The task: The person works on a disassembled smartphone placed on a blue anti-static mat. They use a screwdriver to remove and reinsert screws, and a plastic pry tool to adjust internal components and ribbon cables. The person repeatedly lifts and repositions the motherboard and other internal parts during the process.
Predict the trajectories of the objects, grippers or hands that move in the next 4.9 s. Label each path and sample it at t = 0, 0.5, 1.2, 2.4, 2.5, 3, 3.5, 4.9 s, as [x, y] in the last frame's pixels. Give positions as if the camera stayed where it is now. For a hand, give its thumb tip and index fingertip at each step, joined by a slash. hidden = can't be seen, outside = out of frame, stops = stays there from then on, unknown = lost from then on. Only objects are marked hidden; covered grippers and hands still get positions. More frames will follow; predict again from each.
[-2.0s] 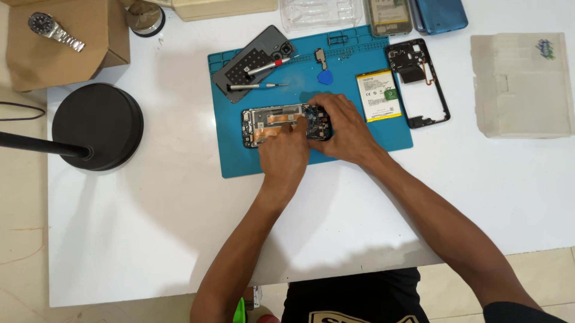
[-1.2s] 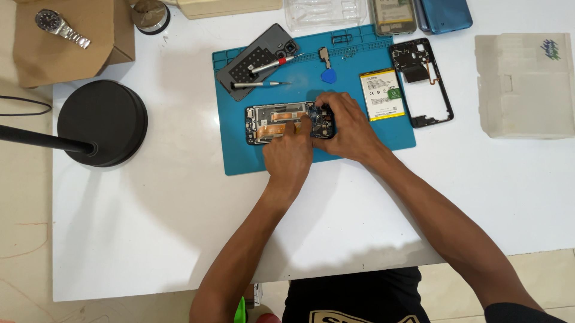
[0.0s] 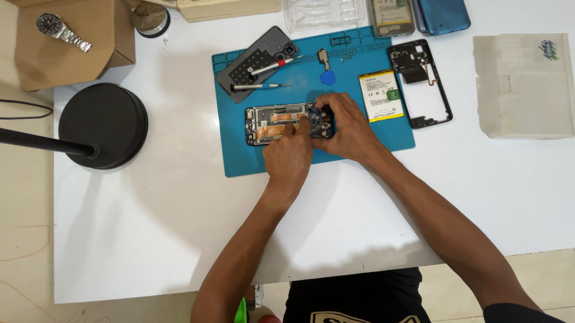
left hand: [302, 133]/[301, 117] [301, 131]/[300, 124] [302, 129]/[300, 123] [303, 136]/[303, 125] [303, 139]/[300, 132] [304, 133]/[303, 119] [302, 132]/[302, 123] [305, 123]/[296, 132]

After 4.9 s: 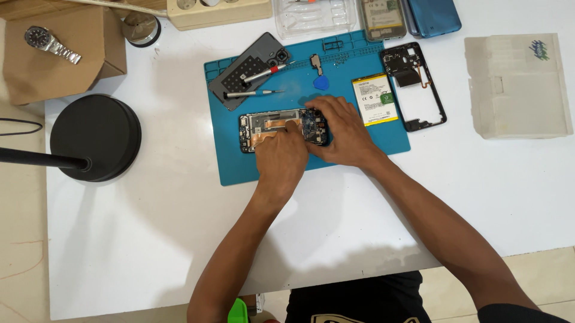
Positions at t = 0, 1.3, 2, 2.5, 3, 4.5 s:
left hand: [300, 127]/[292, 136] [303, 138]/[295, 135] [301, 137]/[296, 141] [300, 140]/[301, 133] [297, 139]/[297, 133] [273, 117]/[270, 120]
right hand: [308, 146]/[308, 105] [307, 131]/[303, 111] [305, 131]/[301, 111] [308, 134]/[301, 111] [308, 136]/[301, 112] [315, 92]/[326, 86]

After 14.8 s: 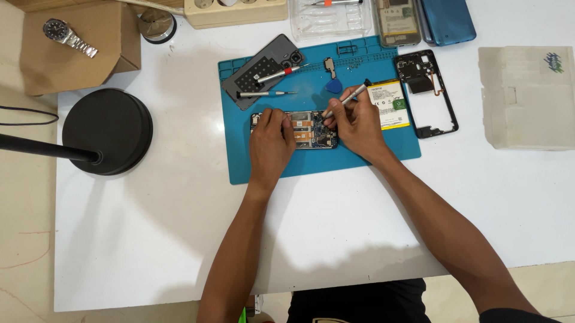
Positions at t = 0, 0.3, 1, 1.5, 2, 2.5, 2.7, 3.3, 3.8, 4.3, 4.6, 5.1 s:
silver screwdriver with yellow collar and black cap: [346, 100] [345, 100] [346, 101] [347, 102] [346, 101] [344, 102] [346, 102] [346, 102] [345, 102] [349, 100] [354, 113] [288, 121]
left hand: [289, 115]/[285, 121] [289, 116]/[286, 121] [289, 115]/[285, 121] [287, 115]/[285, 122] [289, 117]/[285, 122] [288, 116]/[285, 122] [288, 116]/[284, 122] [288, 118]/[285, 122] [289, 118]/[285, 124] [291, 114]/[285, 123] [296, 115]/[289, 107] [289, 118]/[304, 111]
right hand: [327, 96]/[336, 94] [325, 97]/[335, 94] [325, 97]/[336, 93] [325, 97]/[337, 93] [324, 98]/[334, 94] [323, 101]/[334, 96] [325, 98]/[336, 95] [324, 100]/[336, 95] [322, 102]/[334, 97] [327, 96]/[337, 92] [326, 107]/[335, 101] [326, 132]/[319, 126]

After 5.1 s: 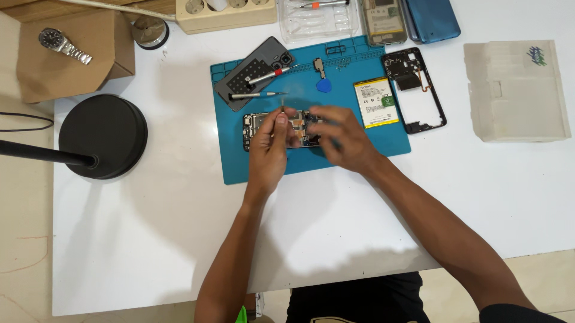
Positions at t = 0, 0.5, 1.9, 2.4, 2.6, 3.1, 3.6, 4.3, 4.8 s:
opened smartphone with exposed circuit board: [286, 130] [286, 130] [284, 130] [285, 133] [285, 135] [286, 138] [286, 139] [299, 149] [299, 149]
left hand: [283, 118]/[297, 112] [305, 133]/[308, 124] [288, 142]/[285, 144] [296, 148]/[292, 148] [301, 152]/[296, 152] [307, 152]/[301, 151] [290, 140]/[288, 137] [287, 138]/[283, 133] [288, 137]/[285, 133]
right hand: [320, 132]/[311, 125] [320, 110]/[319, 108] [310, 150]/[310, 109] [314, 141]/[310, 108] [319, 136]/[311, 108] [318, 135]/[311, 110] [304, 140]/[311, 106] [313, 141]/[302, 124] [314, 141]/[306, 124]

